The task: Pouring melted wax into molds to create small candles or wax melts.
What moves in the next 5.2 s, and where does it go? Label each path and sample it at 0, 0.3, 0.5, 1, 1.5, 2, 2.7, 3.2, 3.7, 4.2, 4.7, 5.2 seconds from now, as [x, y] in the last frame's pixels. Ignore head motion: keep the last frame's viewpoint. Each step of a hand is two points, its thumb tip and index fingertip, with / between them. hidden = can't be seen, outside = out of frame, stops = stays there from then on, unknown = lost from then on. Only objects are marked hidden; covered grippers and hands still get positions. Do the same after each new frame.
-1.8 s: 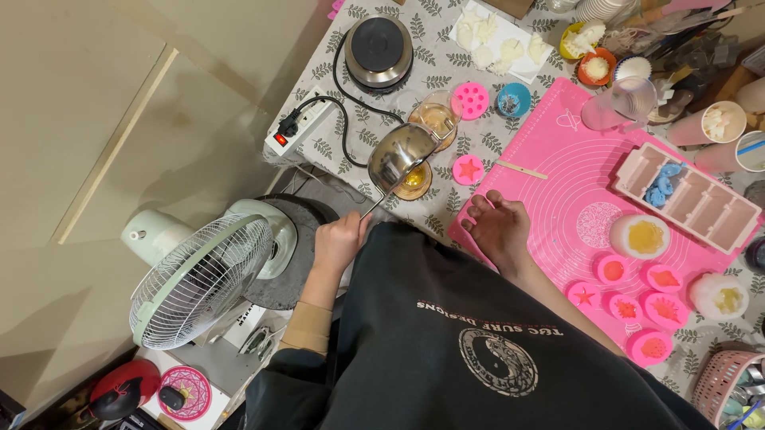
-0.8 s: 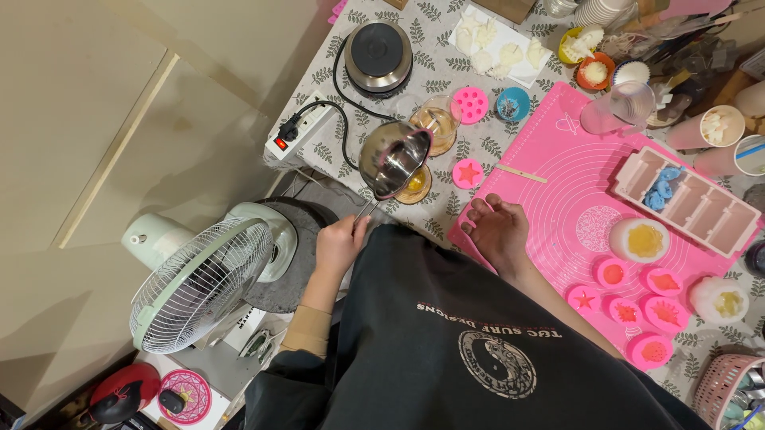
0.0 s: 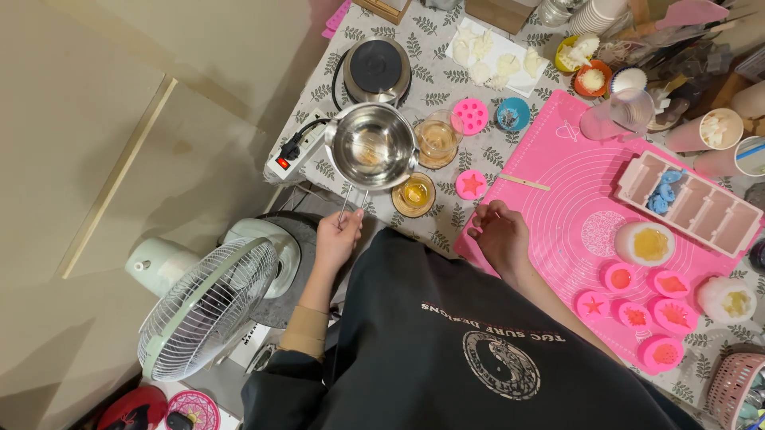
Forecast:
steel melting pot with wire handle: [372, 146] [375, 109] [383, 87] [395, 59] [396, 56] [398, 53] [448, 12] stops
small glass beaker: [415, 192] [415, 192] [415, 192] [428, 174] [431, 169] [476, 149] [736, 216] outside outside outside outside outside
left hand: [359, 212]/[358, 228] [362, 178]/[360, 195] [369, 153]/[367, 171] [378, 124]/[374, 143] [378, 122]/[375, 141] [371, 120]/[372, 128] [353, 76]/[335, 54] [512, 175]/[518, 155] [535, 195]/[541, 179] [541, 187]/[548, 169] [547, 201]/[554, 189] [551, 215]/[559, 205]
right hand: [504, 211]/[495, 214] [473, 228]/[478, 217] [451, 234]/[466, 210] [421, 224]/[437, 184] [424, 218]/[438, 188] [445, 212]/[469, 183] [555, 261]/[598, 249] [647, 320]/[688, 327] [645, 316]/[679, 325] [639, 313]/[666, 324] [636, 312]/[663, 322] [632, 310]/[662, 319]

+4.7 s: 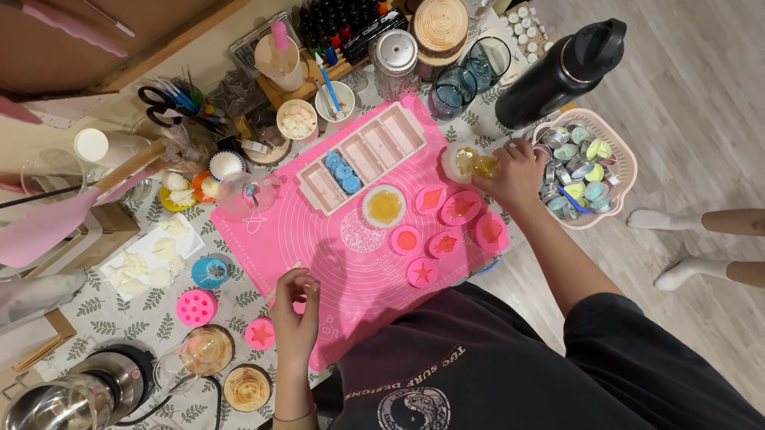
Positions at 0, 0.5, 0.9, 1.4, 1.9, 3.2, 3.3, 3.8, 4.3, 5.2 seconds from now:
left hand: [315, 284]/[305, 272] [332, 281]/[325, 269] [330, 281]/[324, 270] [330, 282]/[324, 271] [330, 280]/[323, 268] [458, 191]/[448, 136] [459, 192]/[449, 138] [453, 188]/[447, 131] stops
right hand: [476, 176]/[495, 155] [473, 180]/[491, 157] [474, 181]/[491, 156] [474, 184]/[494, 161] [473, 189]/[493, 160] stops

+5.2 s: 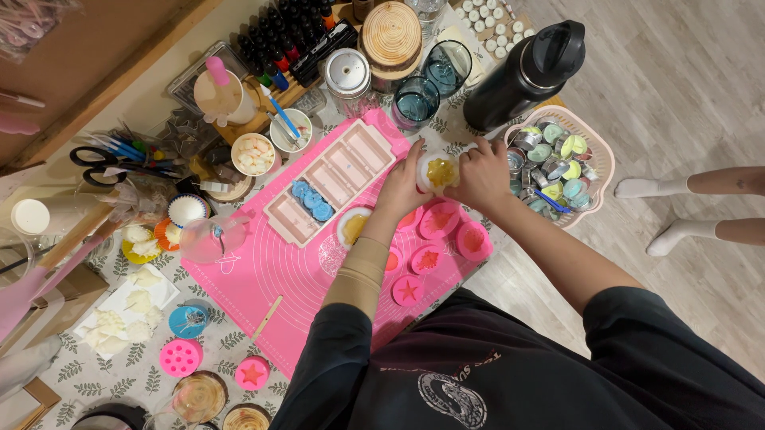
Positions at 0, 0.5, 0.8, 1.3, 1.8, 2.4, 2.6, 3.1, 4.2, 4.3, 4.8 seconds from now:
small glass beaker: [452, 174] [450, 175] [450, 174] [451, 174] [457, 175] [400, 199] [386, 200] [376, 194] [393, 192] [397, 194] [402, 213]
left hand: [432, 196]/[421, 139] [431, 197]/[420, 141] [430, 197]/[420, 140] [430, 196]/[420, 140] [420, 191]/[385, 144] [355, 252]/[311, 226] [358, 255]/[315, 226] [355, 255]/[316, 232] stops
right hand: [449, 192]/[469, 164] [446, 193]/[468, 166] [446, 193]/[467, 165] [446, 192]/[466, 164] [453, 192]/[469, 163] [397, 214]/[400, 183] [387, 216]/[386, 184] [383, 207]/[382, 175] [389, 204]/[389, 175] [399, 211]/[397, 183] [405, 221]/[398, 200]

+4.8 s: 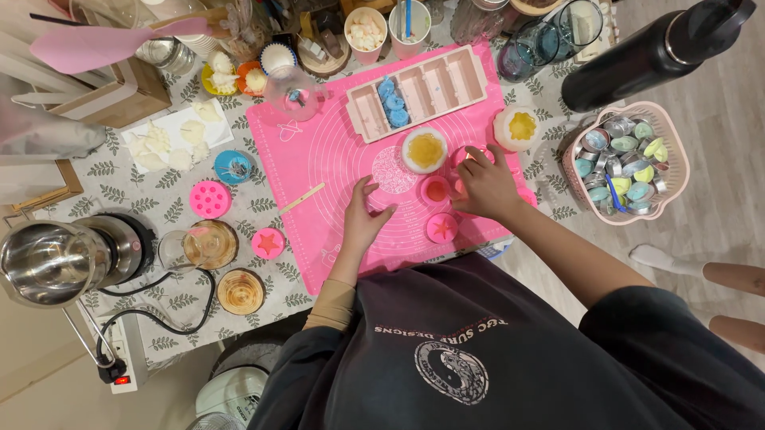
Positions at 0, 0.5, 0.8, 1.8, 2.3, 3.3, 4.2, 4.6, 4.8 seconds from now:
small glass beaker: [458, 186] [451, 191] [450, 190] [447, 190] [462, 190] [490, 164] stops
right hand: [456, 195]/[460, 173] [456, 199]/[463, 176] [454, 205]/[462, 175] [452, 208]/[459, 175] [455, 200]/[463, 174] [486, 178]/[506, 150] stops

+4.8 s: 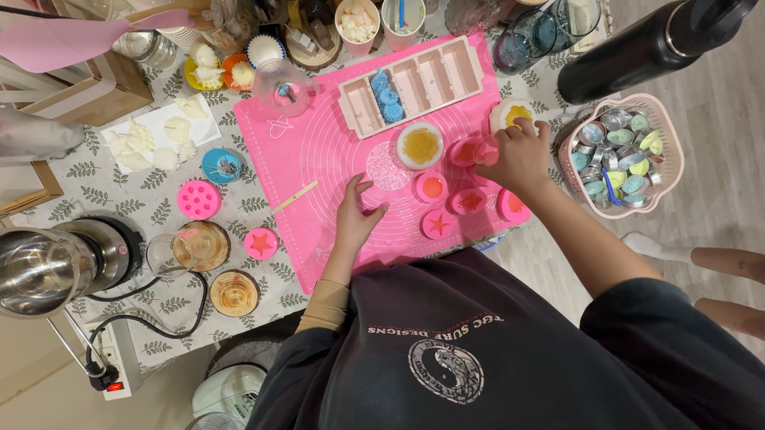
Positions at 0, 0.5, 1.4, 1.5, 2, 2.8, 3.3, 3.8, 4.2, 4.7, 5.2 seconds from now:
small glass beaker: [485, 154] [520, 157] [505, 166] [503, 166] [500, 166] [498, 166] [502, 167] [532, 175] [556, 185] [569, 184] [522, 209]
left hand: [388, 205]/[362, 174] [386, 205]/[359, 172] [386, 203]/[358, 171] [386, 203]/[359, 171] [386, 205]/[358, 172] [386, 205]/[359, 172] [387, 205]/[359, 171] [385, 203]/[359, 169] [384, 202]/[358, 167] [379, 203]/[349, 167] [338, 236]/[301, 201]
right hand: [481, 169]/[498, 140] [512, 170]/[532, 148] [501, 184]/[525, 163] [499, 185]/[524, 163] [497, 187]/[523, 164] [499, 184]/[522, 165] [499, 186]/[523, 162] [518, 186]/[537, 166] [534, 191]/[561, 175] [542, 192]/[577, 169] [497, 213]/[535, 181]

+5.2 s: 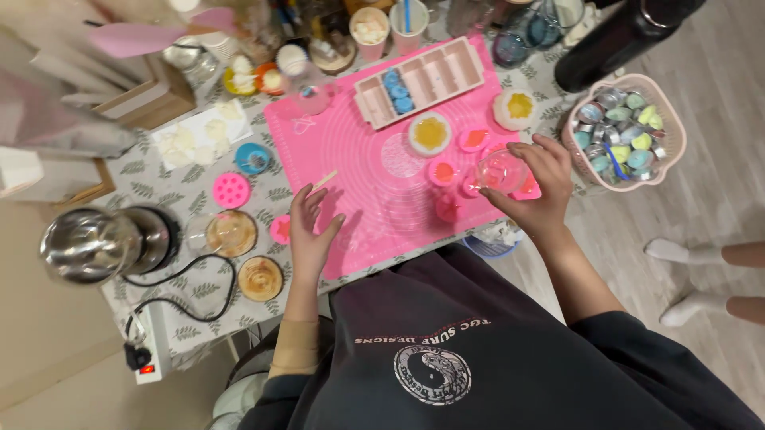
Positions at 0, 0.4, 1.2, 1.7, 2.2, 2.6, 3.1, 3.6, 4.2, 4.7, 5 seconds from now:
steel melting pot with wire handle: [86, 245] [86, 245] [86, 245] [86, 245] [86, 245] [86, 245] [86, 245] [86, 245] [86, 245] [128, 258] [119, 257]
small glass beaker: [502, 171] [401, 219] [297, 269] [297, 264] [295, 275] stops
round pink mold with many small holes: [231, 190] [231, 190] [231, 190] [231, 190] [231, 190] [255, 183] [247, 180] [343, 166] [409, 169] [401, 187] [398, 186]
left hand: [343, 218]/[311, 185] [250, 276]/[214, 254] [172, 329]/[151, 312] [186, 311]/[162, 294] [184, 318]/[157, 303] [178, 338]/[152, 326] [178, 334]/[152, 320] [161, 312]/[137, 297] [155, 314]/[124, 319] [185, 286]/[204, 289] [188, 288]/[201, 297]
right hand: [485, 186]/[515, 151] [388, 235]/[396, 199] [305, 283]/[290, 258] [304, 281]/[288, 254] [309, 227]/[293, 200] [288, 198]/[254, 165] [280, 194]/[247, 160] [354, 190]/[354, 139] [412, 188]/[420, 143] [399, 202]/[404, 169] [379, 221]/[380, 195]

